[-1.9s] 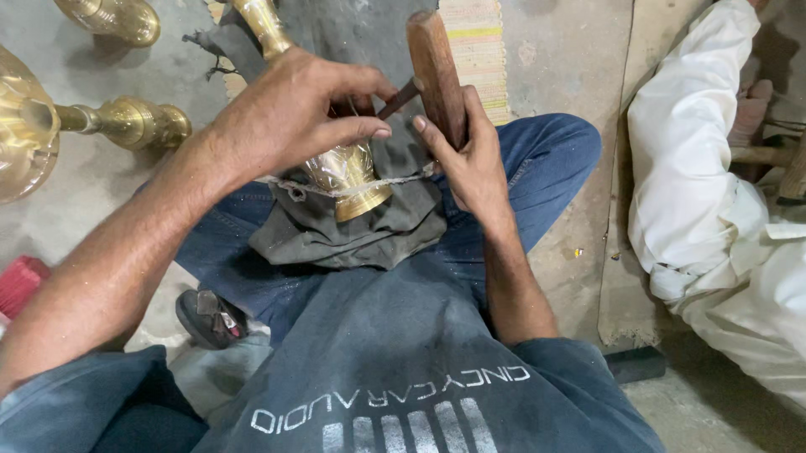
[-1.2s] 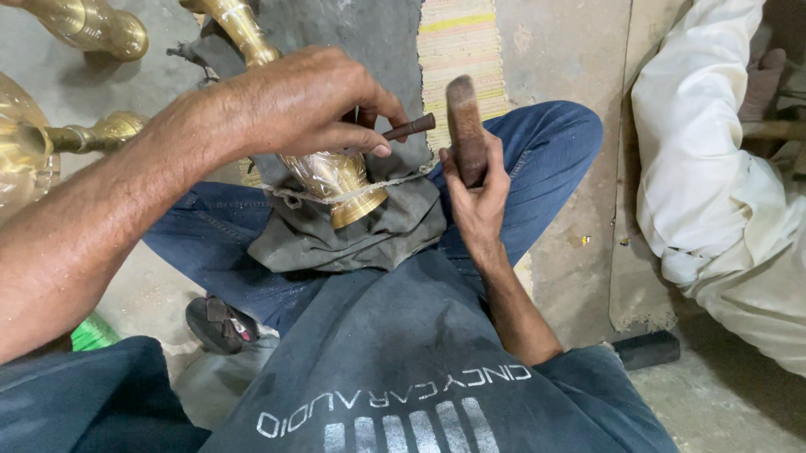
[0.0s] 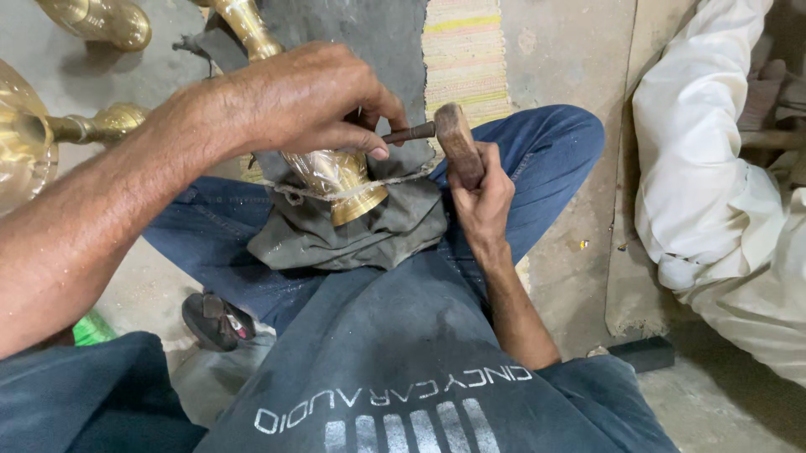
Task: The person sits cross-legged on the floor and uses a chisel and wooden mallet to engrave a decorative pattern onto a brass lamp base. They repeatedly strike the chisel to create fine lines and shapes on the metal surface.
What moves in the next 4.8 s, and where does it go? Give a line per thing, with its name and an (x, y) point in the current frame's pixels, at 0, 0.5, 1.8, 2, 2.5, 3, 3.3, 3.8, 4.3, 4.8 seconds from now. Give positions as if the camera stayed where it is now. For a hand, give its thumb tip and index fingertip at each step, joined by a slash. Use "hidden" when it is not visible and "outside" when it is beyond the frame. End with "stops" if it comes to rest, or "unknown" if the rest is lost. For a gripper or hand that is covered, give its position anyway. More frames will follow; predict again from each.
wooden mallet stick: (461, 148) (510, 131) (463, 132) (461, 131) (466, 127) (484, 126) (525, 116) (517, 114) (510, 110) (463, 122)
dark metal chisel: (395, 136) (399, 132) (397, 127) (396, 126) (398, 121) stops
left hand: (381, 157)/(398, 123) (383, 153)/(402, 122) (382, 149)/(399, 118) (382, 149)/(399, 116) (385, 145)/(403, 111) (381, 146)/(398, 111) (383, 141)/(401, 107) (382, 143)/(399, 110) stops
right hand: (456, 155)/(475, 156) (466, 146)/(493, 132) (461, 149)/(479, 141) (461, 150)/(484, 131) (464, 145)/(484, 135) (464, 146)/(484, 123) (473, 136)/(493, 125) (462, 146)/(482, 127) (469, 142)/(489, 128) (462, 141)/(481, 128)

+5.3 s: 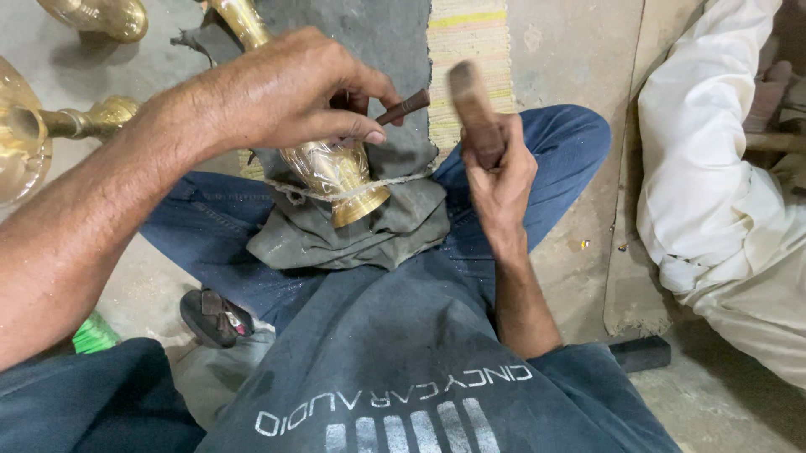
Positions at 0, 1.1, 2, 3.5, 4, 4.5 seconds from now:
wooden mallet stick: (477, 116) (464, 115) (460, 114) (521, 84) (459, 109) (461, 98)

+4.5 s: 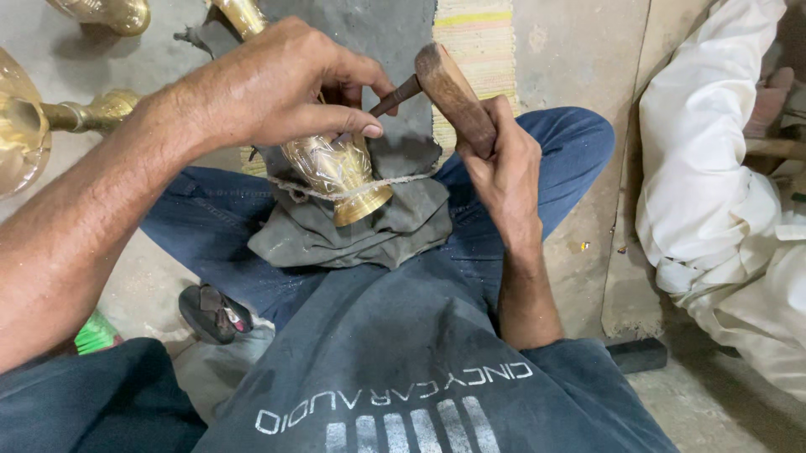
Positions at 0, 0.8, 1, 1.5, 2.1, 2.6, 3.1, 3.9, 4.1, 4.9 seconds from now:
wooden mallet stick: (457, 101) (493, 81) (501, 79) (495, 75) (464, 92) (501, 76) (461, 87) (462, 87) (512, 70) (532, 61)
left hand: (372, 136)/(385, 99) (374, 134)/(387, 98) (371, 135)/(382, 97) (372, 128)/(386, 93) (375, 126)/(389, 89) (371, 130)/(382, 93) (372, 123)/(387, 82) (371, 123)/(382, 83) (369, 127)/(382, 88) (373, 118)/(386, 77)
right hand: (461, 130)/(483, 114) (461, 130)/(482, 111) (459, 129)/(478, 114) (462, 127)/(482, 109) (461, 119)/(482, 101) (465, 128)/(487, 114) (464, 118)/(489, 90) (466, 122)/(484, 99) (465, 118)/(487, 105) (463, 109)/(488, 92)

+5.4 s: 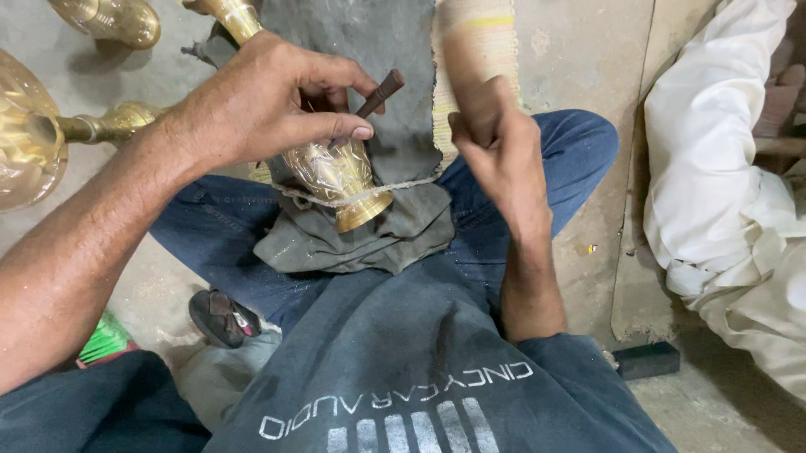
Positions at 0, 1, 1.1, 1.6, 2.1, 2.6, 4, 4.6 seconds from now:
wooden mallet stick: (471, 76) (486, 70) (452, 81) (499, 70) (504, 64) (436, 90) (433, 79) (495, 59)
left hand: (365, 137)/(376, 91) (358, 128)/(372, 88) (358, 129)/(373, 91) (354, 135)/(367, 93) (358, 130)/(372, 91) (355, 133)/(367, 93) (354, 131)/(366, 90) (353, 125)/(367, 87)
right hand: (457, 124)/(477, 96) (452, 114)/(473, 99) (449, 115)/(470, 96) (461, 117)/(485, 100) (450, 115)/(472, 88) (460, 126)/(474, 101) (456, 110)/(481, 88) (453, 105)/(476, 75)

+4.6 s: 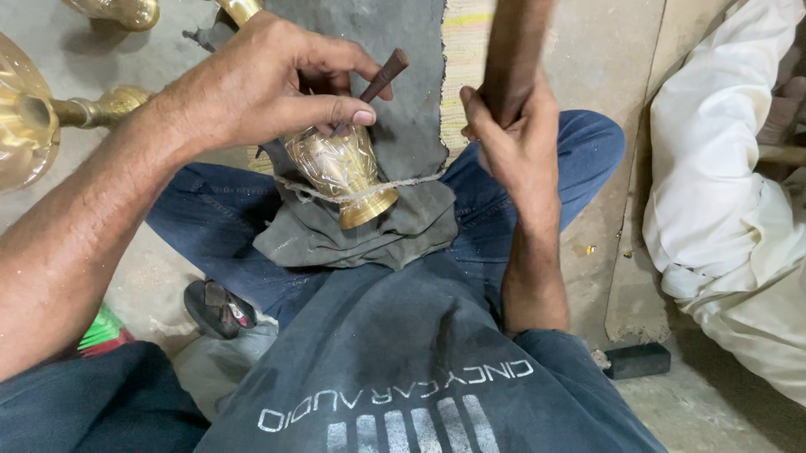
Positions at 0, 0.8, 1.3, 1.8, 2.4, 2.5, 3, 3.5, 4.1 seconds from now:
wooden mallet stick: (514, 57) (473, 57) (513, 53) (480, 55) (494, 64) (511, 64) (455, 84) (448, 80) (343, 62)
dark metal chisel: (371, 91) (374, 87) (374, 85) (379, 87) (394, 98) (392, 98) (388, 100) (382, 101) (182, 82)
engraved brass lamp base: (329, 146) (329, 146) (329, 146) (329, 146) (329, 146) (329, 146) (329, 146) (329, 146) (313, 125)
left hand: (365, 121)/(380, 82) (365, 118)/(381, 77) (372, 117)/(386, 81) (376, 117)/(392, 77) (385, 125)/(397, 84) (384, 126)/(396, 87) (381, 129)/(394, 87) (376, 130)/(387, 88) (208, 84)/(195, 62)
right hand: (467, 103)/(493, 73) (468, 97)/(490, 71) (477, 97)/(507, 71) (475, 105)/(497, 70) (477, 98)/(510, 88) (476, 109)/(504, 90) (473, 121)/(500, 87) (472, 114)/(499, 83) (353, 146)/(355, 63)

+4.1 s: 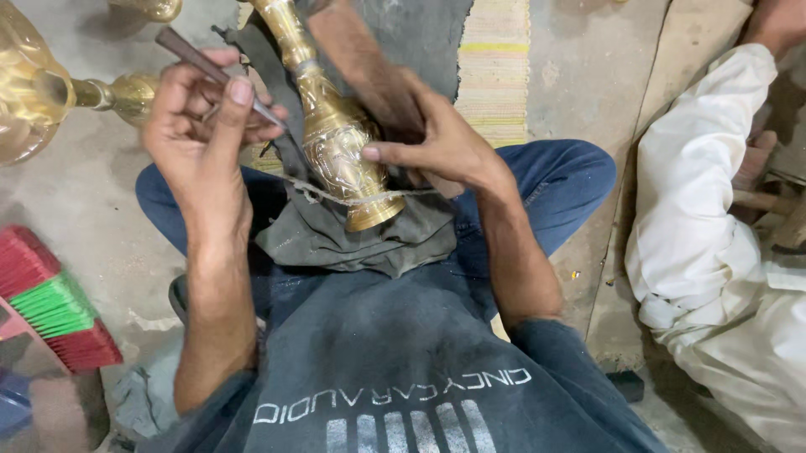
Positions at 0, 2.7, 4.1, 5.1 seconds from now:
wooden mallet stick: (371, 76) (285, 108) (321, 106) (312, 110)
dark metal chisel: (222, 78) (299, 143) (307, 148) (284, 165)
left hand: (248, 83)/(236, 60) (315, 141)/(297, 144) (322, 147)/(302, 151) (326, 150)/(305, 148)
right hand: (373, 154)/(381, 77) (397, 28)/(349, 20) (411, 47)/(361, 27) (394, 43)/(346, 23)

